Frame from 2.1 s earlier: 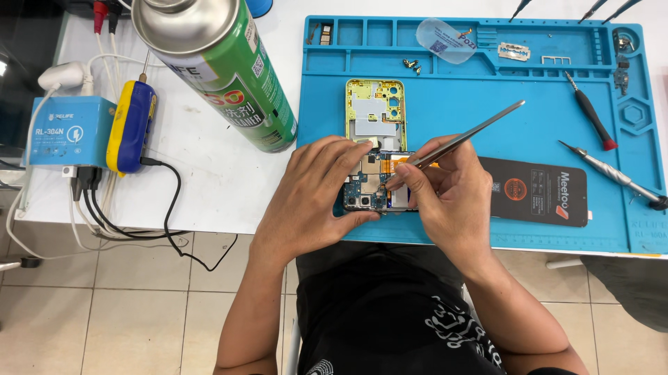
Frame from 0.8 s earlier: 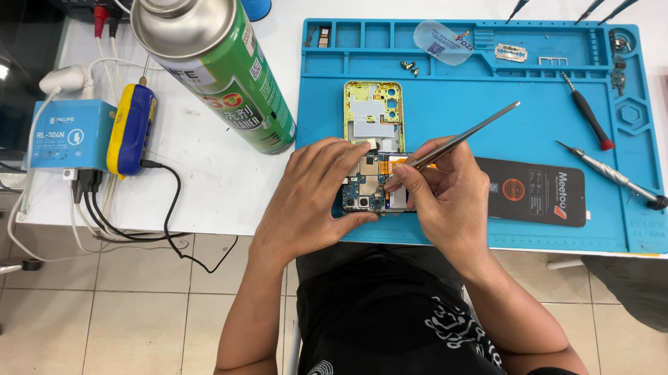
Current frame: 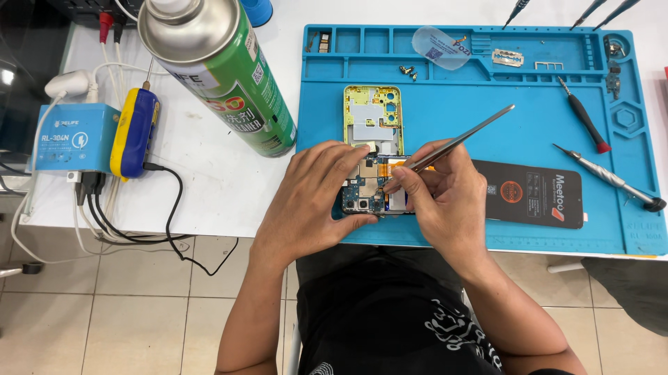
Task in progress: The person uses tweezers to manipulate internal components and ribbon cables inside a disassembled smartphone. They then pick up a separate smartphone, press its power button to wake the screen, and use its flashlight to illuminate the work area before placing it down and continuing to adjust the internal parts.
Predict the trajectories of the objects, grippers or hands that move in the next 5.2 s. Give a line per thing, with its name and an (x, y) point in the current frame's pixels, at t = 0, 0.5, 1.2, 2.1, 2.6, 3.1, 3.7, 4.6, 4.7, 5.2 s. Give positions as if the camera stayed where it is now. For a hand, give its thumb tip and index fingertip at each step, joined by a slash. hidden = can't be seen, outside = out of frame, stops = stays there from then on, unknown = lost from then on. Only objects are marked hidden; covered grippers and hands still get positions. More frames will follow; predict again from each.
metal tweezers: (447, 148) (446, 148) (456, 158) (432, 183) (417, 204) (526, 198) (510, 203) (451, 214) (448, 211) (478, 207)
right hand: (397, 169)/(415, 160) (397, 169)/(415, 160) (403, 172)/(422, 165) (397, 201)/(402, 186) (401, 235)/(399, 217) (489, 217)/(481, 206) (474, 219)/(467, 213) (435, 227)/(436, 214) (435, 229)/(436, 215) (457, 225)/(455, 213)

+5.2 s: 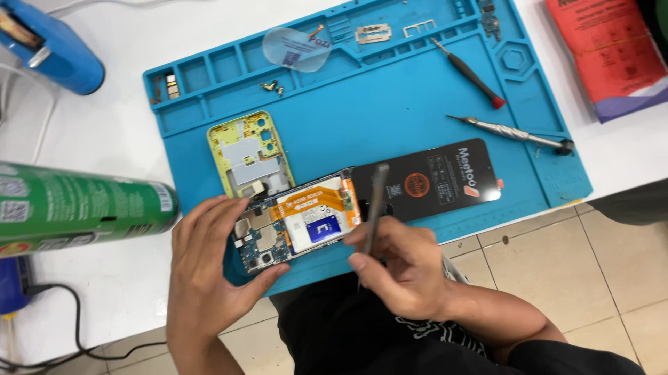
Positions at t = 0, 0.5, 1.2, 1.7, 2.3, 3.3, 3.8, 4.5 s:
metal tweezers: (372, 227) (425, 216) (392, 252) (361, 275) (359, 276) (374, 247) stops
opened smartphone with exposed battery and circuit board: (295, 222) (294, 221) (305, 215) (292, 219) (294, 217) (282, 224) (279, 223) (292, 219)
left hand: (287, 265)/(246, 202) (286, 266)/(243, 203) (311, 201)/(301, 210) (335, 184)/(328, 204) (335, 183)/(330, 204) (241, 241)/(229, 224) (247, 246)/(247, 239) (271, 232)/(263, 228)
right hand: (354, 256)/(350, 241) (397, 240)/(392, 235) (366, 278)/(368, 277) (350, 291)/(350, 285) (352, 288)/(354, 284) (354, 275)/(357, 271) (355, 274)/(358, 267) (355, 272)/(355, 263)

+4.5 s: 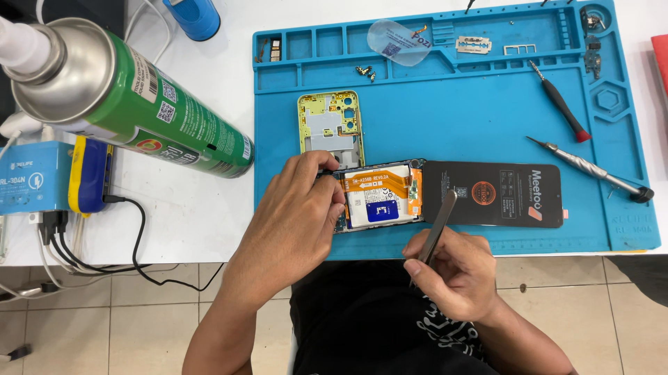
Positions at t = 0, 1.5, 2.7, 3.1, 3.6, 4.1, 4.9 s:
metal tweezers: (432, 240) (396, 229) (383, 210) (383, 211) (384, 208) (396, 213) (403, 213)
opened smartphone with exposed battery and circuit board: (362, 197) (359, 205) (362, 211) (362, 215) (365, 215) (370, 213) (370, 215)
yellow phone back housing: (332, 143) (332, 143) (314, 121) (307, 119) (296, 121) (284, 124) (284, 129)
left hand: (340, 204)/(333, 199) (334, 144)/(292, 107) (360, 141)/(318, 81) (340, 131)/(315, 74) (337, 127)/(293, 70) (320, 117)/(265, 73) (321, 124)/(264, 72)
right hand: (409, 261)/(410, 253) (400, 247)/(402, 223) (386, 236)/(387, 195) (388, 239)/(389, 200) (389, 239)/(384, 186) (391, 237)/(401, 195) (393, 241)/(399, 188)

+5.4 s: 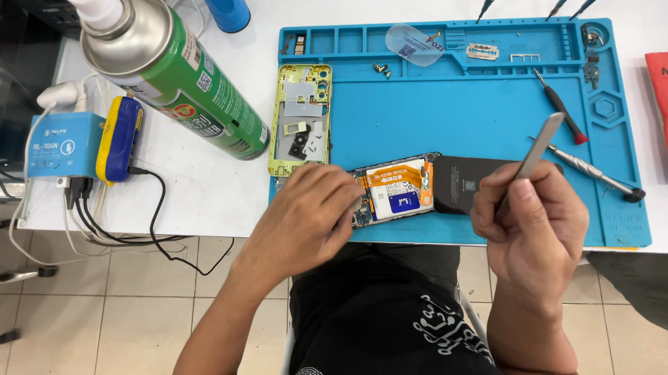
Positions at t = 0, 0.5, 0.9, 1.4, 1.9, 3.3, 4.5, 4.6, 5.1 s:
metal tweezers: (525, 170) (509, 182) (504, 191) (470, 179) (476, 177) (443, 146) (420, 139) (417, 142) (405, 150)
left hand: (352, 209)/(359, 195) (361, 222)/(361, 201) (358, 223)/(362, 200) (351, 219)/(358, 199) (357, 225)/(360, 190) (327, 205)/(355, 181) stops
right hand: (522, 185)/(493, 184) (507, 189)/(482, 188) (506, 192)/(492, 177) (452, 201)/(453, 156) (470, 181)/(452, 168) (421, 169)/(409, 157) (406, 155)/(403, 147) (402, 156)/(405, 143) (386, 165)/(400, 138)

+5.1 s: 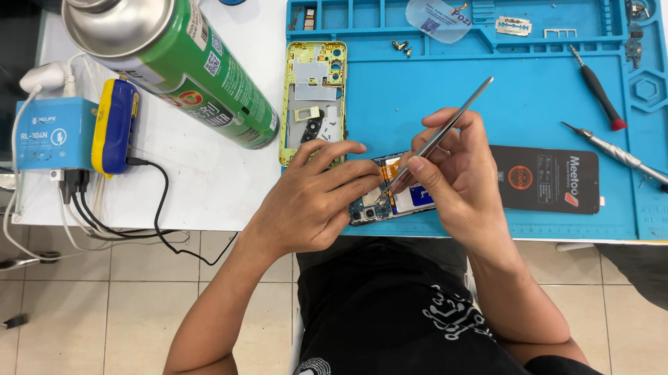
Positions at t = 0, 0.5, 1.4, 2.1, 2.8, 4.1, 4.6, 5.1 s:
metal tweezers: (433, 142) (435, 137) (442, 142) stops
right hand: (412, 158)/(428, 128) (414, 155)/(420, 138) (417, 160)/(426, 148) stops

